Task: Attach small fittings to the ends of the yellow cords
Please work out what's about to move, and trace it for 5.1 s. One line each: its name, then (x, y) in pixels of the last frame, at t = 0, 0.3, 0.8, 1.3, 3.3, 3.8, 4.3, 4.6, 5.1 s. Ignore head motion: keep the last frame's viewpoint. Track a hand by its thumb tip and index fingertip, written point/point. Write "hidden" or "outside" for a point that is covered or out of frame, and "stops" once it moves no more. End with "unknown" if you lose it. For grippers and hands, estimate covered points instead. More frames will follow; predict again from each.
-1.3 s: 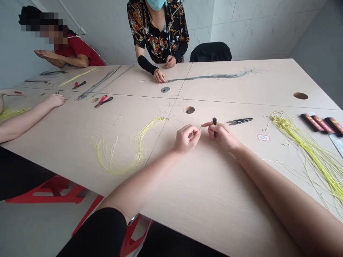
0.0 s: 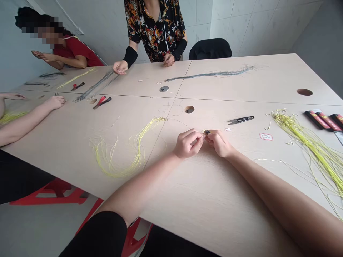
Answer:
black and yellow lighter: (207, 134) (207, 134) (212, 134) (221, 130) hidden (320, 99) (232, 118) (224, 128) (221, 130)
left hand: (203, 137)/(202, 142) (203, 137)/(202, 142) (203, 136)/(200, 142) (203, 136)/(200, 142) (199, 133)/(201, 134) (200, 133)/(202, 135) (198, 134)/(201, 134) (174, 123)/(177, 122) (161, 123)/(164, 125)
right hand: (207, 135)/(215, 140) (207, 134)/(215, 140) (209, 131)/(215, 140) (205, 130)/(205, 133) unknown

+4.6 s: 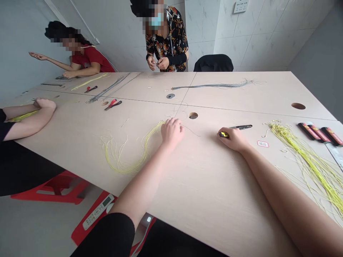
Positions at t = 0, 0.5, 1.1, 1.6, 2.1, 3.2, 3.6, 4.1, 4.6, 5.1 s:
black and yellow lighter: (224, 134) (222, 135) (226, 134) (218, 139) (217, 140) (218, 137) (219, 132) (212, 137) (210, 139) (209, 138)
thin yellow cord: hidden (170, 129) (195, 132) (204, 138) (206, 139) (206, 138) (203, 132) (202, 133) (204, 135) (204, 136)
left hand: (179, 127)/(181, 126) (167, 127)/(169, 128) (195, 130)/(195, 132) (204, 138)/(205, 139) (204, 139)/(206, 138) (206, 140)/(203, 145) (204, 134)/(200, 140) (204, 136)/(198, 142) (204, 138)/(199, 144) (205, 138)/(200, 145)
right hand: (220, 137)/(219, 138) (221, 138)/(218, 139) (220, 136)/(219, 137) (209, 141)/(205, 142) (210, 143)/(209, 144) (210, 138)/(208, 140) (210, 134)/(209, 134) (209, 134)/(216, 144) (207, 138)/(215, 144) (206, 138)/(214, 143)

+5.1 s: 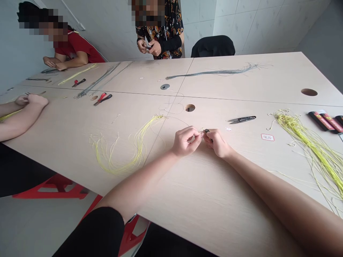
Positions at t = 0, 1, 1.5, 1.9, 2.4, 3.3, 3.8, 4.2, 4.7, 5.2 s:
black and yellow lighter: (207, 133) (220, 130) (218, 130) (219, 130) (220, 130) hidden hidden hidden (253, 117) (231, 129)
left hand: (203, 134)/(197, 142) (202, 134)/(196, 141) (201, 134)/(196, 141) (201, 133)/(195, 141) (201, 134)/(198, 140) (200, 133)/(202, 135) (201, 135)/(202, 137) (200, 135)/(202, 138) (190, 125)/(187, 131) (161, 122)/(164, 121)
right hand: (204, 134)/(213, 139) (204, 130)/(203, 132) (205, 131)/(204, 133) stops

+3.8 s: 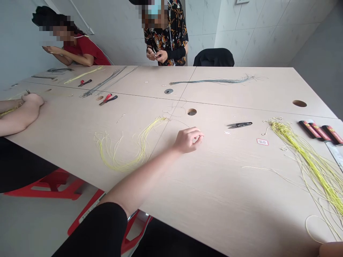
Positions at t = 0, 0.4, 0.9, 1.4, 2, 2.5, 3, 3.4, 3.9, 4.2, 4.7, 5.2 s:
black and yellow lighter: hidden hidden (249, 122) (229, 132) (230, 130) (230, 130) (231, 130) (220, 134) (216, 135) (218, 131) stops
thin yellow cord: hidden hidden hidden hidden (167, 124) (172, 121) (198, 131) (202, 135) (204, 137) (207, 135) stops
left hand: (201, 137)/(203, 139) (201, 136)/(202, 139) (192, 128)/(188, 133) (164, 123)/(166, 123) (164, 124)/(167, 123) (169, 123)/(174, 122) (196, 130)/(197, 133) (199, 134)/(200, 136) (202, 137)/(202, 137) (205, 137)/(204, 135) (204, 136)/(203, 139) (204, 136)/(202, 140)

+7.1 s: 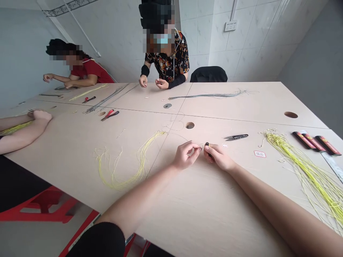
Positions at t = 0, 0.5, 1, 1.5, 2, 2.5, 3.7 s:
black and yellow lighter: (208, 149) (208, 151) (208, 150) (210, 150) (209, 151) (207, 150) (216, 146)
right hand: (204, 145)/(210, 158) (203, 150)/(211, 159) (203, 149)/(210, 158) (206, 148)/(213, 158) (207, 151)/(214, 156) (205, 150)/(212, 156) (205, 145)/(207, 151)

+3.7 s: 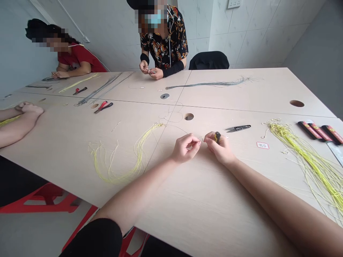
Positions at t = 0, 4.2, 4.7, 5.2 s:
black and yellow lighter: (217, 138) hidden (234, 132) (232, 132)
left hand: (201, 142)/(197, 148) (183, 133)/(177, 129) (184, 134)/(174, 131) (184, 135)/(176, 133)

